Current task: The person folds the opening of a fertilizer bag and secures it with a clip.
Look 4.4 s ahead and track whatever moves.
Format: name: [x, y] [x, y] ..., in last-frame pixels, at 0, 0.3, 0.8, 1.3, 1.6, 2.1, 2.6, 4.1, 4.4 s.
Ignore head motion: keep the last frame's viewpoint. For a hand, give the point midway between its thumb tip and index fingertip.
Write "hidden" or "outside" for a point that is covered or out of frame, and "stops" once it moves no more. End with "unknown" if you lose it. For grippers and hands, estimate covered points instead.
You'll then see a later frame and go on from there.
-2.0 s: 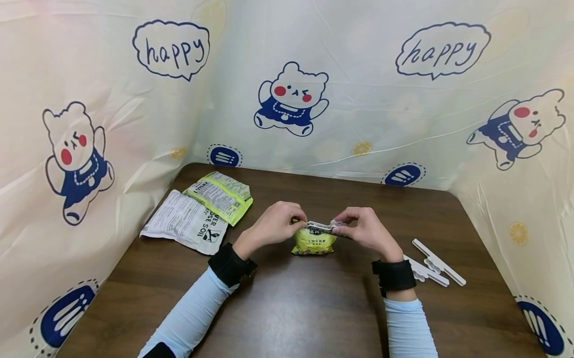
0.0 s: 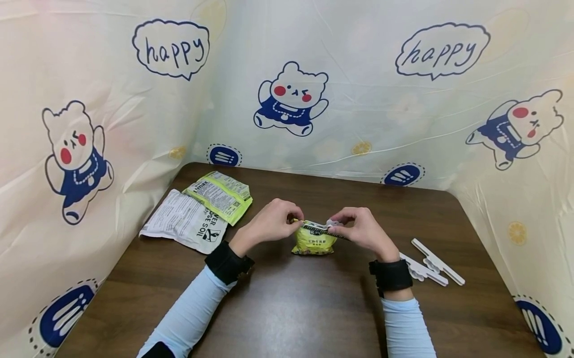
left hand: [294, 225] [293, 224] [293, 224] [294, 222] [295, 221] [296, 221] [295, 218] [305, 241] [306, 241]

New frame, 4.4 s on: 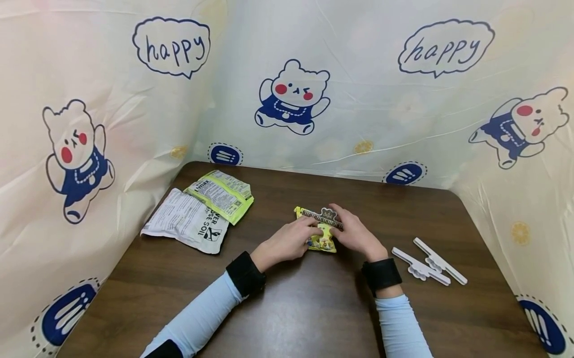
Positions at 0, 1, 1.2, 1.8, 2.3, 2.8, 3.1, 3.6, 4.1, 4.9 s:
small yellow fertilizer bag: [318, 233] [312, 231] [311, 230] [313, 225] [312, 224] [312, 222] [315, 221] [319, 218] [321, 217] [326, 213]
clear sealing clip: [324, 218] [323, 218] [322, 217] [326, 213] [329, 216] [329, 214] [330, 210] [332, 207] [332, 207] [337, 203]
left hand: [307, 240] [301, 238] [295, 235] [285, 242] stops
right hand: [322, 217] [308, 241] [308, 240] [310, 234] [301, 237] [306, 234] [310, 231] [314, 228] [307, 230] [310, 227]

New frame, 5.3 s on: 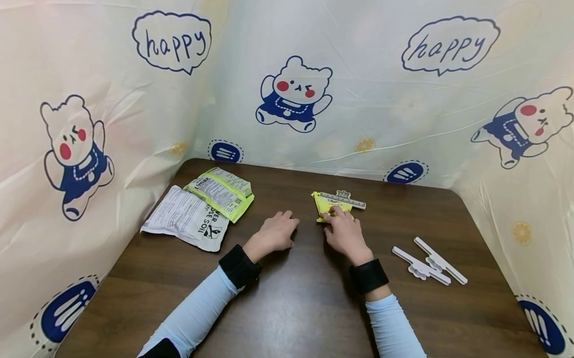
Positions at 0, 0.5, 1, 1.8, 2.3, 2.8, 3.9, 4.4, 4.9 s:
small yellow fertilizer bag: [332, 207] [334, 206] [336, 203] [346, 199] [351, 197] stops
clear sealing clip: [343, 199] [344, 198] [347, 197] [355, 191] [359, 189] stops
green and white fertilizer bag: [220, 193] [220, 193] [220, 193] [220, 193] [220, 193] [220, 193] [218, 190] [221, 190] [231, 190]
left hand: [287, 238] [287, 238] [287, 239] [288, 238] [288, 238] [288, 238] [237, 206] [238, 208] [247, 211]
right hand: [315, 222] [316, 222] [317, 223] [326, 220] [329, 216] [331, 217] [324, 227] [324, 227] unknown

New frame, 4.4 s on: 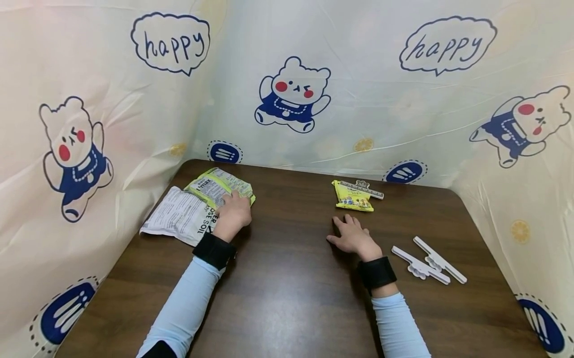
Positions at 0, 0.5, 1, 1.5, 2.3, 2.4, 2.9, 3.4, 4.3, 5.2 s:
green and white fertilizer bag: [221, 191] [230, 190] [244, 192] [247, 193] [257, 197] [259, 198] [270, 202] [280, 208] [281, 208] [285, 210]
left hand: [237, 209] [246, 212] [257, 218] [264, 219] [271, 228] [273, 230] [279, 238] [281, 247] [287, 237] [293, 231]

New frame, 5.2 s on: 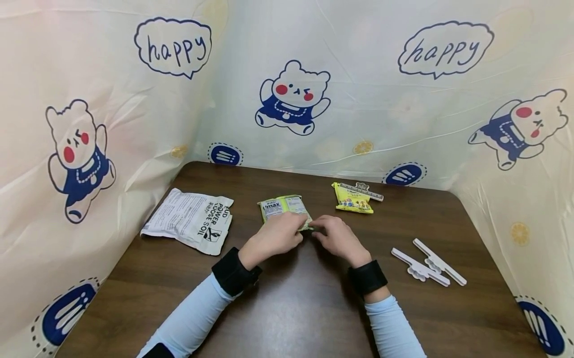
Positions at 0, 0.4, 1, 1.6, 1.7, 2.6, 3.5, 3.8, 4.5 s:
green and white fertilizer bag: [285, 212] [290, 212] [297, 219] [298, 225] [299, 225] [297, 224] [294, 222] [292, 223] [294, 227]
left hand: [292, 232] [289, 224] [289, 215] [289, 206] [290, 206] [290, 202] [283, 199] [292, 203] [289, 224]
right hand: [302, 230] [304, 226] [306, 222] [309, 219] [309, 218] [307, 218] stops

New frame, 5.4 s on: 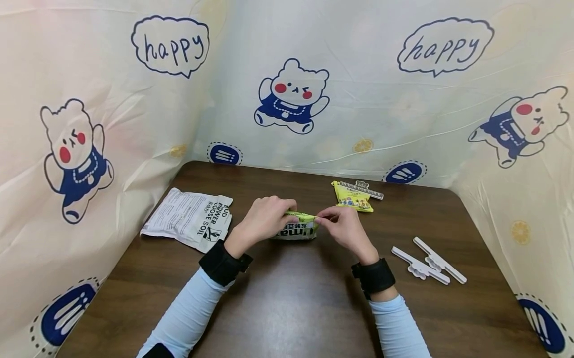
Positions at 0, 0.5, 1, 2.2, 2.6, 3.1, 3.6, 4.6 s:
green and white fertilizer bag: [294, 226] [294, 230] [295, 230] [296, 234] [296, 233] [301, 236] [300, 235] [303, 242]

